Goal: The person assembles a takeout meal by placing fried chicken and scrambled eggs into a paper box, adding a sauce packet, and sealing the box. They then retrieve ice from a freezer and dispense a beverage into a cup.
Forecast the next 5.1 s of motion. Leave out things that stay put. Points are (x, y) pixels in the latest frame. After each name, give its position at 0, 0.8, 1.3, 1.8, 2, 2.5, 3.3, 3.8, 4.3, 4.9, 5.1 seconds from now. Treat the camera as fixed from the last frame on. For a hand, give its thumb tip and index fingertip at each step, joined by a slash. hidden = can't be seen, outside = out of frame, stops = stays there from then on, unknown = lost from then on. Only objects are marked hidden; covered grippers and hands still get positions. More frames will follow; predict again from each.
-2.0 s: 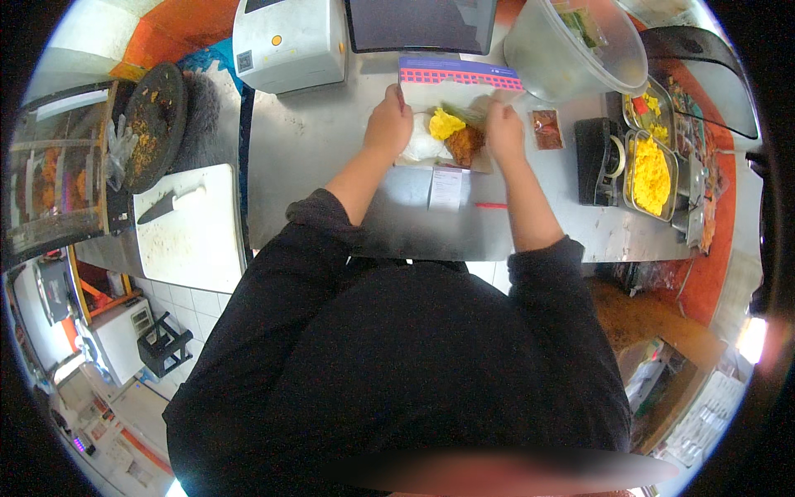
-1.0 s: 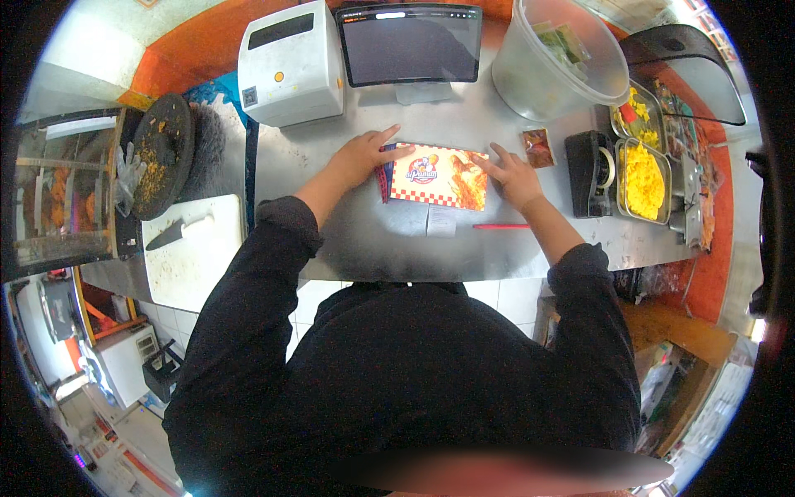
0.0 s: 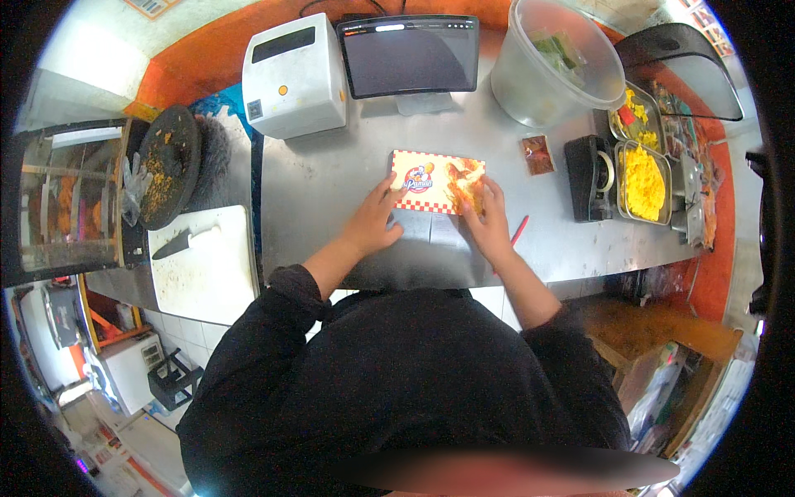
printed paper takeout box: (437, 183) (435, 180) (462, 166) (481, 159) (470, 164) (396, 170) (425, 201) stops
white paper receipt: (445, 230) (445, 230) (445, 230) (445, 230) (445, 230) (442, 210) (415, 204) (414, 203) (418, 205) (419, 204) (421, 217)
left hand: (400, 219)/(403, 184) (402, 179)/(399, 175) (422, 166)/(427, 170) (436, 162)/(445, 165) (423, 169)/(438, 173) (347, 188)/(364, 185) (415, 221)/(405, 187) (411, 223)/(401, 183) (415, 233)/(405, 182) (418, 232)/(408, 181) (406, 216)/(378, 176)
right hand: (463, 207)/(479, 181) (610, 174)/(616, 179) (591, 226)/(587, 229) (483, 183)/(478, 197) (471, 198)/(476, 215) (452, 203)/(475, 188) (516, 180)/(533, 161) (616, 182)/(615, 187) (591, 216)/(590, 224) (442, 209)/(462, 197) (536, 170)/(546, 173)

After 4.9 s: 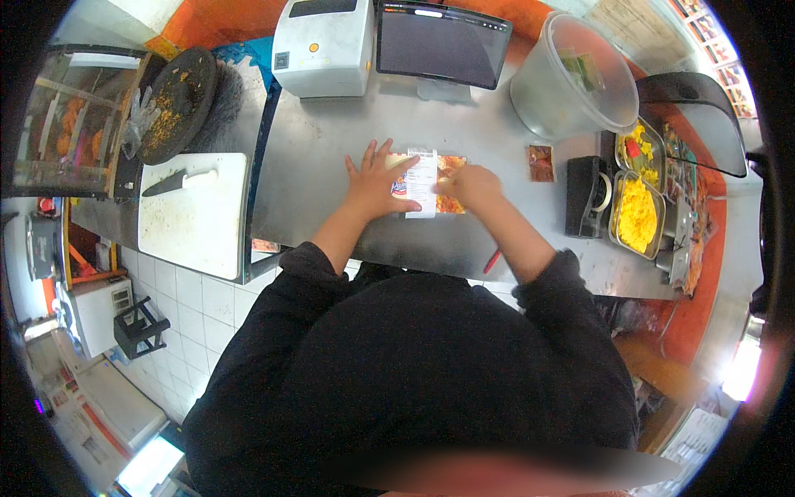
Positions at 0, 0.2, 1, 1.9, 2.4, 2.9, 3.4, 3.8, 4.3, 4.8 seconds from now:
printed paper takeout box: (426, 184) (425, 184) (419, 183) (406, 181) (406, 181) (413, 180) (460, 220) (537, 376) (565, 427) (565, 452)
white paper receipt: (421, 183) (421, 195) (421, 195) (421, 195) (421, 195) (415, 204) (450, 248) (521, 383) (554, 427) hidden
red sauce packet: (540, 163) (541, 163) (478, 149) (425, 179) (425, 179) (425, 179) (469, 225) (544, 390) (568, 440) (570, 473)
black mesh food cover: (691, 118) (691, 118) (691, 118) (700, 115) (645, 186) (635, 184) (635, 184) (635, 184) (635, 184) hidden
left hand: (414, 211)/(414, 160) (405, 194)/(385, 150) (380, 181)/(361, 151) (350, 182)/(333, 164) (345, 177)/(327, 159) (370, 165)/(349, 153) (442, 213)/(428, 179) (540, 368)/(553, 350) (570, 425)/(580, 415) (561, 464)/(575, 462)
right hand: (441, 194)/(462, 187) (538, 177)/(546, 183) (474, 175)/(476, 169) (736, 132)/(734, 130) (638, 255)/(635, 247) (550, 202)/(541, 195) (482, 240)/(487, 240) (538, 401)/(530, 395) (562, 450)/(553, 442) (458, 462)/(454, 456)

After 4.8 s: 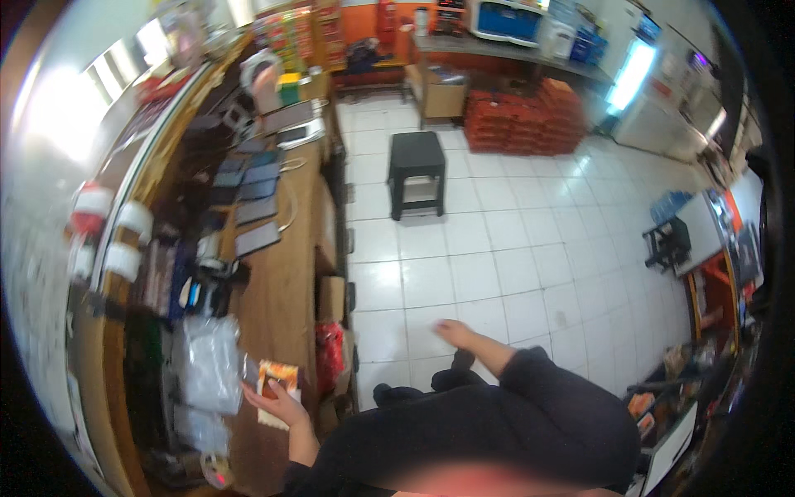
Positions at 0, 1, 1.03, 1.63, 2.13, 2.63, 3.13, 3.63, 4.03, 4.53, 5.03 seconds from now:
clear plastic cup: hidden hidden hidden hidden hidden (608, 23) (604, 19) (622, 18) (625, 76) (667, 121) (686, 161)
left hand: (275, 377)/(247, 378) (512, 197)/(506, 197) (522, 190)/(516, 189) (596, 146)/(592, 148) (584, 129)/(581, 133) (589, 117)/(585, 119) (592, 109)/(589, 112) (593, 106)/(590, 108) (623, 85)/(618, 79) (668, 118)/(668, 121) (669, 133)/(667, 133)
right hand: (438, 332)/(438, 332) (601, 236)/(598, 239) (604, 235)/(601, 239) (645, 170)/(642, 173) (624, 88)/(623, 90) (608, 23)/(608, 20) (602, 17)/(605, 16) (619, 17)/(625, 16) (630, 75)/(627, 77) (666, 119)/(667, 123) (683, 153)/(688, 163)

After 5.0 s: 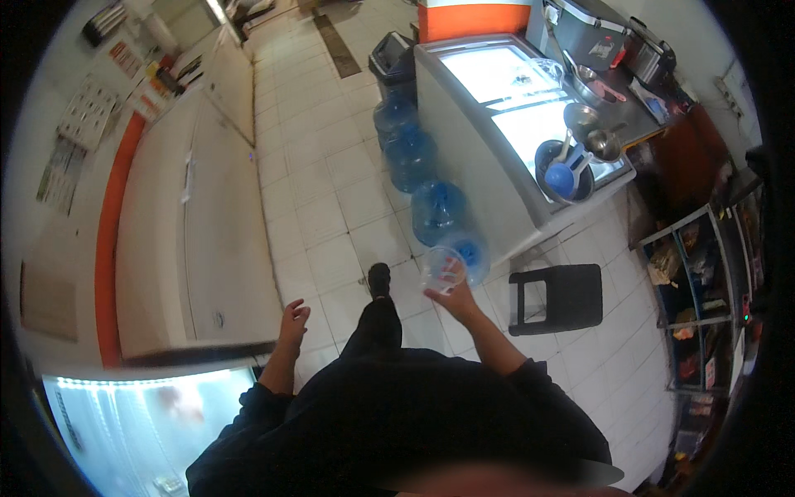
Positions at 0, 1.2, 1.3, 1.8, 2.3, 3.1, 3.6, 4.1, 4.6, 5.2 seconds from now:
clear plastic cup: (443, 270) (518, 153) (519, 153) (517, 151) (514, 148) (523, 145) (519, 146) (497, 87) (534, 105) (531, 141)
sliding glass freezer lid: (491, 72) (491, 72) (491, 72) (491, 72) (491, 72) (491, 72) (491, 93) (501, 100) (519, 110) (543, 134)
left hand: (309, 309)/(301, 302) (384, 126)/(382, 123) (385, 120)/(384, 110) (382, 119)/(385, 107) (419, 164)/(433, 162) (455, 176)/(459, 171) (469, 50)/(466, 42) (474, 57)/(474, 57) (488, 73)/(489, 72) (508, 98)/(515, 98)
right hand: (425, 294)/(449, 259) (506, 146)/(532, 153) (506, 146)/(532, 154) (509, 141)/(533, 155) (505, 138)/(532, 151) (506, 142)/(528, 147) (503, 143)/(526, 153) (481, 92)/(508, 92) (521, 112)/(542, 107) (513, 143)/(537, 157)

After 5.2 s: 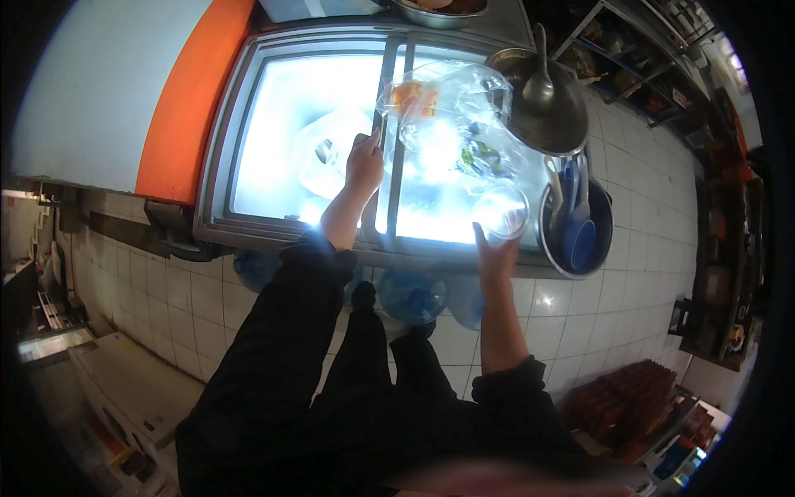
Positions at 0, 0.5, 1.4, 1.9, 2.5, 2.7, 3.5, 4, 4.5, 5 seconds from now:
clear plastic cup: (501, 212) (528, 217) stops
sliding glass freezer lid: (460, 143) (452, 110) stops
empty clear printed plastic bag: (453, 124) (457, 115) (457, 89) (464, 105) stops
plastic bag of ice: (330, 154) (330, 154) (330, 154) (329, 146) (311, 138) (313, 140) (338, 148) (337, 147) (320, 144) (328, 141)
metal ice scoop: (325, 150) (325, 150) (325, 150) (325, 150) (344, 157) (346, 159) (353, 135) (336, 152) (320, 169) (365, 145)
left hand: (374, 148)/(376, 132) (427, 134)/(423, 115) (429, 124)/(429, 100) (312, 176)/(314, 166) (284, 166)/(296, 146) (285, 165)/(296, 145) (284, 161)/(296, 136) (289, 162)/(296, 138) (304, 168)/(309, 138) (302, 167)/(310, 144)
right hand: (475, 229)/(515, 215) (460, 174)/(472, 133) (470, 113)/(475, 105) (325, 167)/(323, 167) (338, 164)/(348, 156) (341, 165)/(351, 157) (345, 142)/(354, 146) (339, 147)/(349, 148) (329, 173)/(340, 165) (345, 155)/(356, 150)

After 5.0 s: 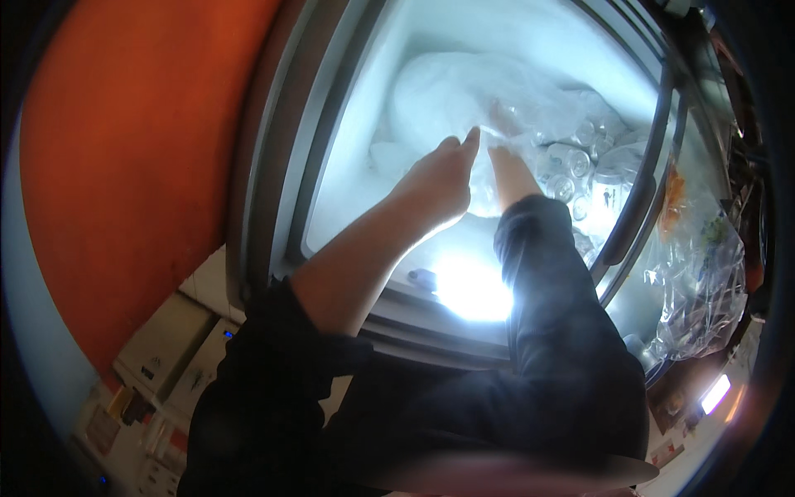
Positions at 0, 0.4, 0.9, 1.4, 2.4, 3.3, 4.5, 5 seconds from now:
metal ice scoop: (501, 118) (487, 136) (481, 131) (472, 125) (530, 210) (673, 386) hidden (464, 128)
left hand: (450, 178)/(467, 129) (440, 183)/(463, 157) (448, 176)/(468, 138) (453, 155)/(470, 116) (430, 147)/(452, 106) (611, 370)/(634, 368) (464, 179)/(488, 142) (462, 163)/(466, 152)
right hand: (466, 117)/(478, 112) (465, 132)/(475, 130) (438, 147)/(445, 147) (460, 137)/(454, 144) (527, 238)/(518, 217) (678, 385)/(680, 383) (485, 217)/(491, 222) (475, 155)/(469, 157)

